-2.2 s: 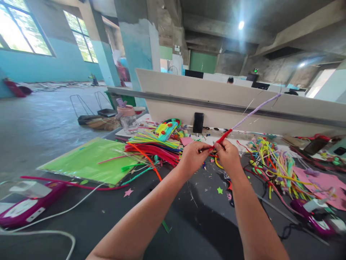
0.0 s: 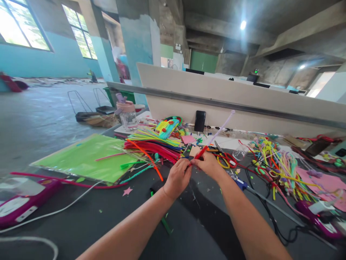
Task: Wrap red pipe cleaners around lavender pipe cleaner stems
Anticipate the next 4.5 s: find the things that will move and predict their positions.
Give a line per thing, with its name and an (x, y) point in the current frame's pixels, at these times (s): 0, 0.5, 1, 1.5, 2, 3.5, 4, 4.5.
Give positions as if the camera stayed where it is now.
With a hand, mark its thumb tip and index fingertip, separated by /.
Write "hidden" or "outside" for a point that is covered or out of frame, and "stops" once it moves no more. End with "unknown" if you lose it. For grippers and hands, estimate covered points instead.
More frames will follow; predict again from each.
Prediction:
lavender pipe cleaner stem wrapped in red: (213, 140) (217, 137) (216, 137) (218, 139) (228, 150) (238, 152) (232, 151) (229, 148)
left hand: (192, 167)/(195, 167) (194, 165)/(195, 164) (195, 164)/(195, 166) (197, 166)/(196, 170) (202, 174)/(202, 177) (206, 175)/(204, 181) (209, 181)/(209, 187) (208, 179)/(207, 184)
right hand: (192, 161)/(195, 162) (195, 158)/(198, 162) (195, 159)/(197, 163) (198, 161)/(200, 164) (206, 166)/(207, 171) (208, 170)/(208, 174) (211, 175)/(211, 178) (208, 169)/(210, 173)

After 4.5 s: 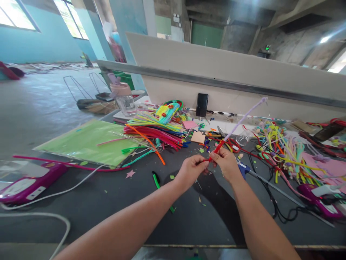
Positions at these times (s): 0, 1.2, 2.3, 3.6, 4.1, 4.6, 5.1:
lavender pipe cleaner stem wrapped in red: (232, 131) (227, 131) (227, 138) (239, 134) (232, 140) (234, 139) (230, 135)
left hand: (210, 163)/(208, 168) (208, 161)/(206, 166) (210, 169)/(208, 170) (205, 162)/(208, 165) (210, 171)/(206, 174) (210, 165)/(211, 172) (211, 166)/(210, 168)
right hand: (210, 153)/(212, 157) (207, 157)/(209, 158) (211, 160)/(211, 161) (210, 153)/(212, 158) (213, 162)/(213, 164) (214, 159)/(216, 161) (210, 155)/(212, 158)

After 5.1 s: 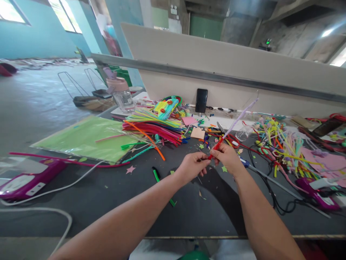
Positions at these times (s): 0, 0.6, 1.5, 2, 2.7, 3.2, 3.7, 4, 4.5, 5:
lavender pipe cleaner stem wrapped in red: (230, 130) (229, 133) (229, 133) (228, 132) (221, 136) (206, 145) (205, 149) stops
left hand: (211, 161)/(210, 163) (212, 163)/(209, 170) (214, 167)/(215, 171) (213, 168)/(214, 174) (219, 174)/(215, 177) (188, 138)/(193, 135) (187, 137)/(191, 138) (188, 138)/(193, 136) (197, 147)/(199, 152) (197, 146)/(197, 152)
right hand: (210, 150)/(212, 153) (211, 155)/(212, 157) (213, 155)/(214, 157) (212, 157)/(212, 160) (215, 148)/(210, 145) (204, 159)/(200, 160) (208, 153)/(200, 157) (205, 154)/(199, 160) stops

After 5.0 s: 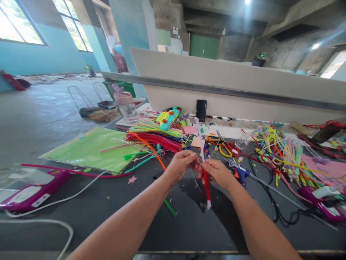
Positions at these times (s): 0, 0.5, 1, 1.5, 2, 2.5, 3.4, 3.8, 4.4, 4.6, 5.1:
lavender pipe cleaner stem wrapped in red: (204, 160) (204, 163) (201, 170) (202, 163) (204, 161) (198, 164) (199, 165) (203, 161) (225, 155) (217, 157) (204, 160)
left hand: (197, 155)/(197, 161) (178, 141)/(184, 146) (172, 139)/(178, 140) (170, 138)/(181, 138) (194, 158)/(199, 156) (198, 159)/(199, 160) (195, 155)/(197, 154) (186, 149)/(189, 152) (190, 156)/(196, 156) stops
right hand: (202, 164)/(200, 171) (203, 166)/(200, 172) (201, 170)/(198, 177) (202, 166)/(198, 172) (205, 163)/(200, 168) (200, 166)/(196, 170) (197, 170)/(197, 171) (201, 166)/(202, 168) (227, 159)/(225, 169) (219, 157)/(214, 160) (203, 161)/(200, 166)

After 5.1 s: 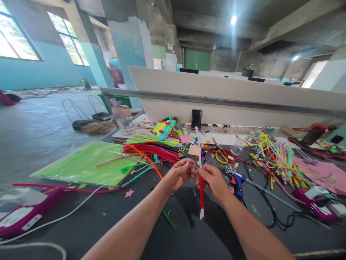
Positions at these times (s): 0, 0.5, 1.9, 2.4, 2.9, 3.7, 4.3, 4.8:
lavender pipe cleaner stem wrapped in red: (201, 168) (199, 167) (216, 150) (226, 159) (214, 144) (215, 145) (215, 148) (216, 145)
left hand: (189, 165)/(194, 164) (188, 164)/(192, 166) (202, 180)/(200, 180) (199, 183)/(198, 184) (197, 177)/(196, 180) (201, 179)/(201, 183) (201, 177)/(200, 181) (201, 178)/(200, 180)
right hand: (199, 169)/(197, 174) (198, 171)/(195, 176) (207, 164)/(205, 162) (207, 166)/(203, 163) (204, 166)/(198, 166) (202, 166)/(200, 170) (204, 165)/(202, 170) (201, 167)/(200, 169)

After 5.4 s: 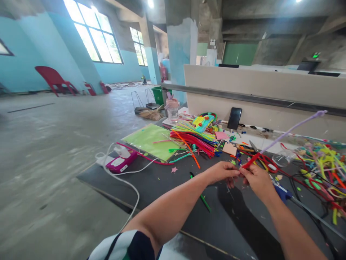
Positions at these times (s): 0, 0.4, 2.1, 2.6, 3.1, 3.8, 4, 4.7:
lavender pipe cleaner stem wrapped in red: (271, 145) (264, 142) (260, 144) (271, 145) (288, 143) (276, 144) (277, 143) (289, 141)
left hand: (240, 174)/(240, 176) (232, 159)/(232, 163) (255, 154)/(253, 155) unknown
right hand: (240, 168)/(240, 171) (241, 166)/(239, 168) (248, 165)/(245, 165) (248, 165)/(246, 164) (253, 162)/(251, 163) (256, 163)/(252, 165) (256, 164)/(252, 164) (263, 163)/(258, 159)

